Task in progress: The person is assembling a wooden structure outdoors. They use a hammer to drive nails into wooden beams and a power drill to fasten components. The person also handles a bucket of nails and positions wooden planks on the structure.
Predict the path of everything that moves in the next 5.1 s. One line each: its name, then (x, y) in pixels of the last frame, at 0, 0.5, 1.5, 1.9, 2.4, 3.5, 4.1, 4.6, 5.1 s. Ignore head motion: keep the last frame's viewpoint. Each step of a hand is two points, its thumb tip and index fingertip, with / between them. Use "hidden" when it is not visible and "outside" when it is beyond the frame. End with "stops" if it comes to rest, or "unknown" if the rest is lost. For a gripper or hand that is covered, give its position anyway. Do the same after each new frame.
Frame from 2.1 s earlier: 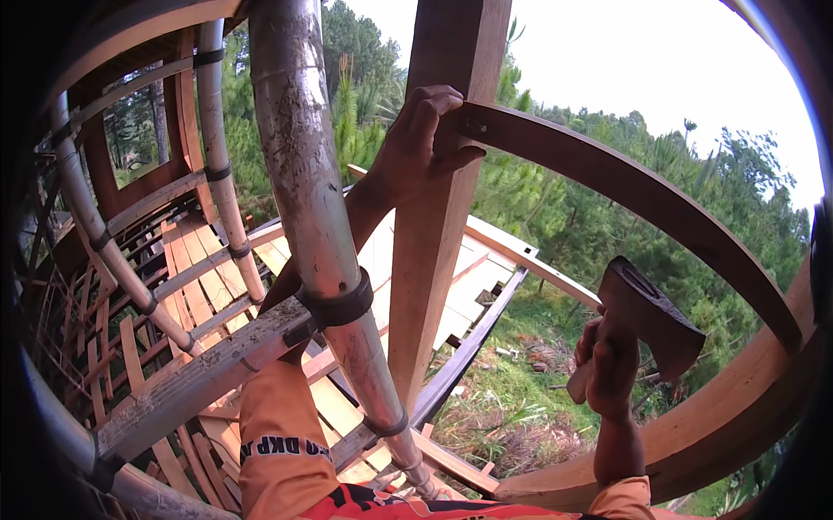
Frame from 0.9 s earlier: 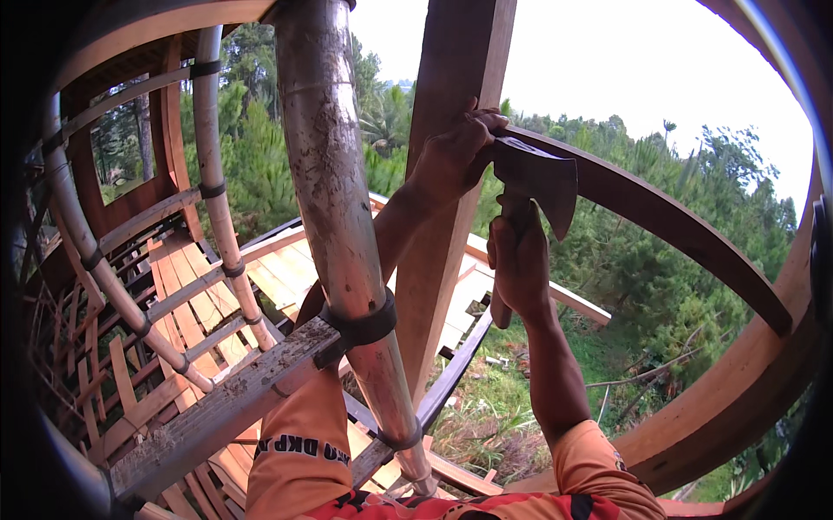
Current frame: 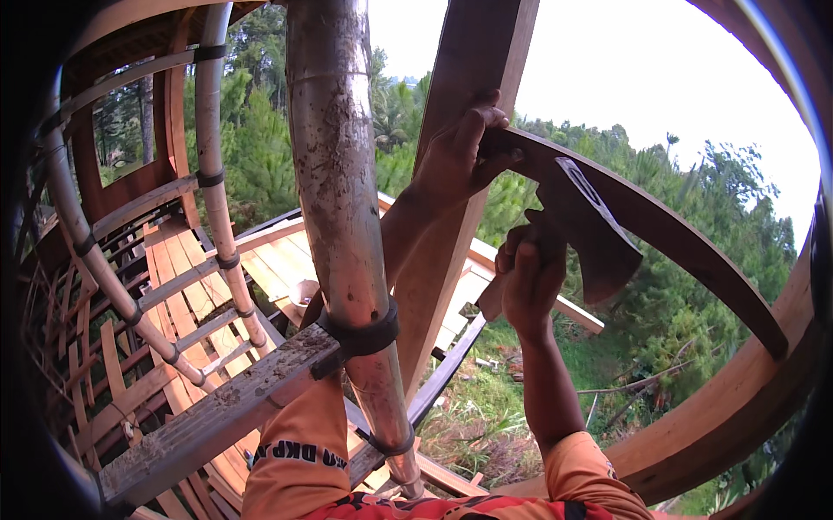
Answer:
hatchet with wooden handle: (566, 234) (567, 231) (585, 283) (608, 357) (600, 349) (593, 430) (638, 482) (563, 495) outside
metal nail: hidden hidden hidden hidden hidden (409, 166) (313, 454) outside outside
left hand: (517, 156)/(501, 116) (525, 171)/(514, 124) (513, 167)/(510, 127) (510, 165)/(519, 157) (507, 170)/(516, 159) (398, 134)/(412, 144) (283, 450)/(292, 446) outside outside
right hand: (526, 242)/(524, 214) (533, 238)/(530, 219) (562, 297)/(561, 257) (583, 370)/(576, 331) (579, 363)/(573, 335) (576, 449)/(562, 423) (665, 494)/outside (584, 507)/outside outside

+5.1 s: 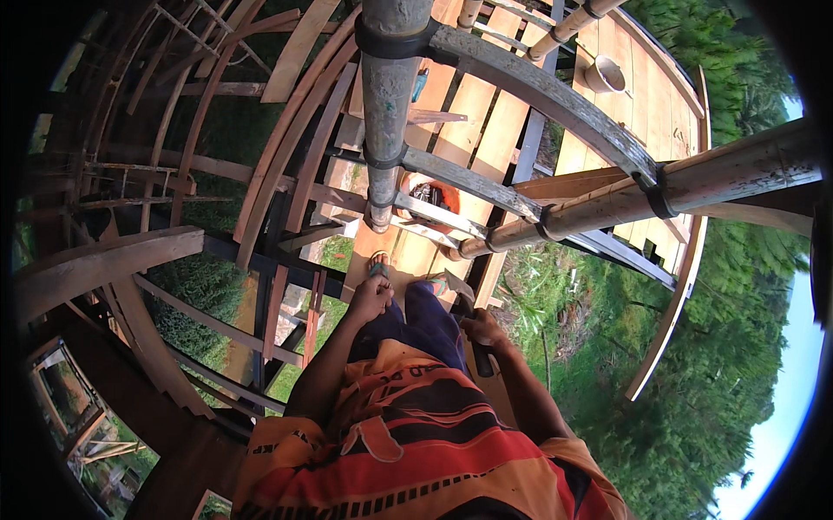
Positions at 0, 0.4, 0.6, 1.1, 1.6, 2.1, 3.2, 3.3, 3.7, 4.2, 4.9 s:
hatchet with wooden handle: (471, 318) (442, 243) (453, 235) (433, 228) hidden hidden hidden hidden (430, 204) stops
metal nail: (396, 247) (414, 247) hidden hidden hidden hidden hidden hidden hidden hidden hidden
left hand: (391, 291)/(389, 290) (420, 246)/(419, 243) (438, 224)/(435, 223) (424, 271)/(424, 264) (298, 311)/(302, 321) (351, 271)/(349, 269) (294, 245)/(293, 243) (286, 227)/(284, 227) (304, 142)/(307, 145) (408, 91)/(399, 91) (416, 98)/(410, 88)
right hand: (462, 324)/(468, 322) (438, 246)/(439, 247) (441, 231)/(441, 232) (433, 245)/(436, 243) (396, 251)/(394, 241) (428, 143)/(445, 110) (408, 174)/(432, 156) (410, 174)/(433, 155) (429, 194)/(437, 177) (435, 194)/(441, 177) (433, 206)/(439, 186)

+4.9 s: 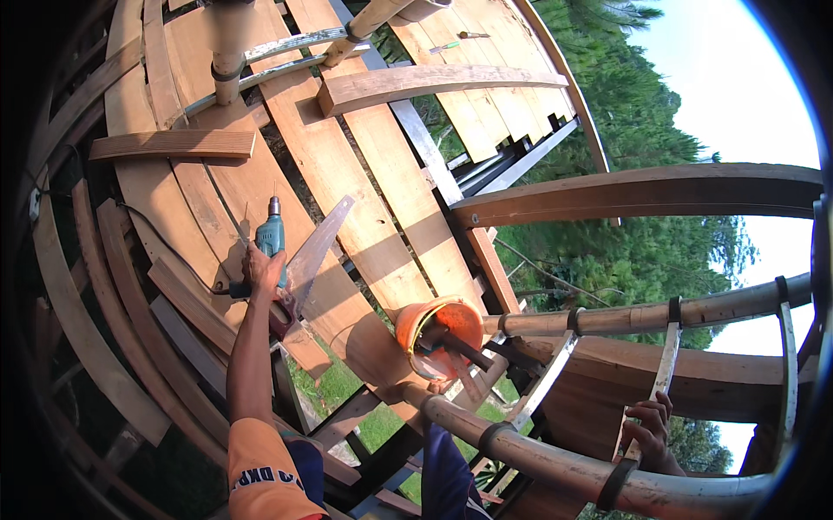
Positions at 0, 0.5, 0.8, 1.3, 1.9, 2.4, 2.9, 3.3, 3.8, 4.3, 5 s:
teal corded power drill: (268, 243) outside hidden hidden hidden hidden hidden hidden hidden hidden hidden
left hand: (280, 252)/(254, 244) outside/(502, 501) unknown
right hand: (622, 433)/(627, 426) (608, 445)/(618, 419) (595, 438)/(604, 415) (625, 439)/(638, 400) unknown

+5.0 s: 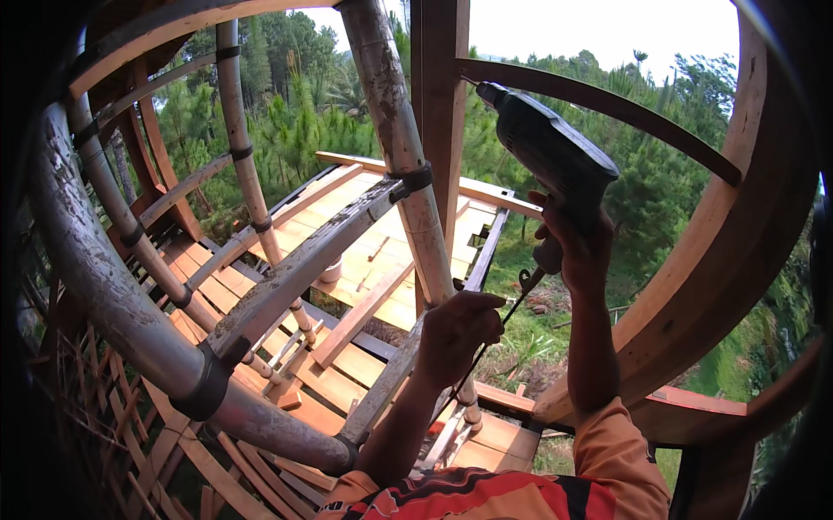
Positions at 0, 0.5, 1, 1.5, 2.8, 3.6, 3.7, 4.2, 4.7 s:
teal corded power drill: (553, 153) (539, 151) (535, 120) (529, 121) (487, 117) (490, 110) (485, 110) (492, 108) (494, 109)
left hand: (495, 320)/(500, 300) (457, 104)/(485, 100) (442, 91)/(471, 75) (457, 87)/(481, 67) unknown
right hand: (551, 213)/(550, 190) (534, 207)/(541, 187) (538, 173)/(550, 145) (534, 168)/(551, 141) (505, 165)/(514, 115) (509, 157)/(515, 123) (504, 156)/(510, 124) (509, 153)/(515, 129) (511, 151)/(516, 131)

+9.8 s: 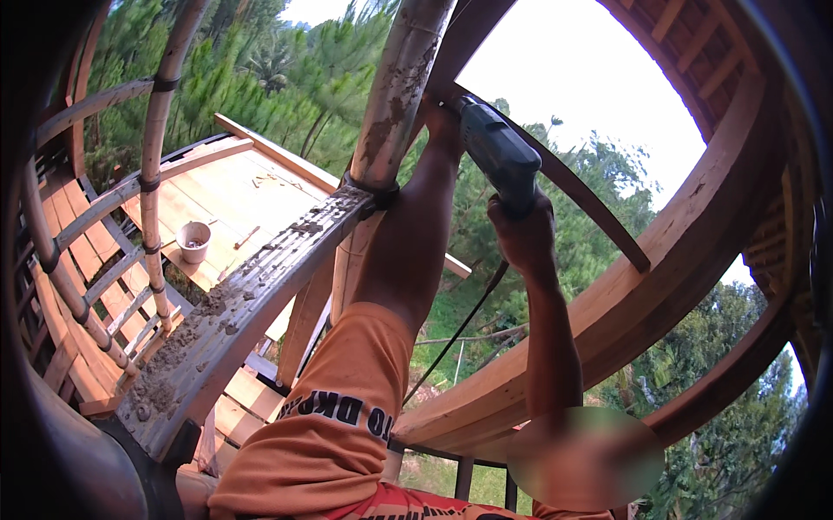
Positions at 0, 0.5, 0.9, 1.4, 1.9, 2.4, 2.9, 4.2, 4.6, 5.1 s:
teal corded power drill: (500, 151) (500, 147) (502, 147) (506, 150) (506, 147) (500, 147) (501, 151) (491, 144) (536, 179) (576, 309)
left hand: (424, 87)/(453, 84) (416, 86)/(450, 78) (420, 88)/(452, 79) (434, 87)/(457, 86) (428, 86)/(454, 88) (415, 90)/(451, 81) (423, 91)/(458, 81) (418, 86)/(445, 78) (425, 90)/(442, 81) (436, 152)/(447, 159)
right hand: (497, 206)/(506, 186) (497, 201)/(505, 180) (498, 199)/(505, 181) (497, 199)/(502, 181) (496, 200)/(504, 181) (492, 198)/(499, 179) (492, 200)/(500, 180) (489, 190)/(505, 169) (525, 231)/(547, 206) (565, 362)/(567, 335)

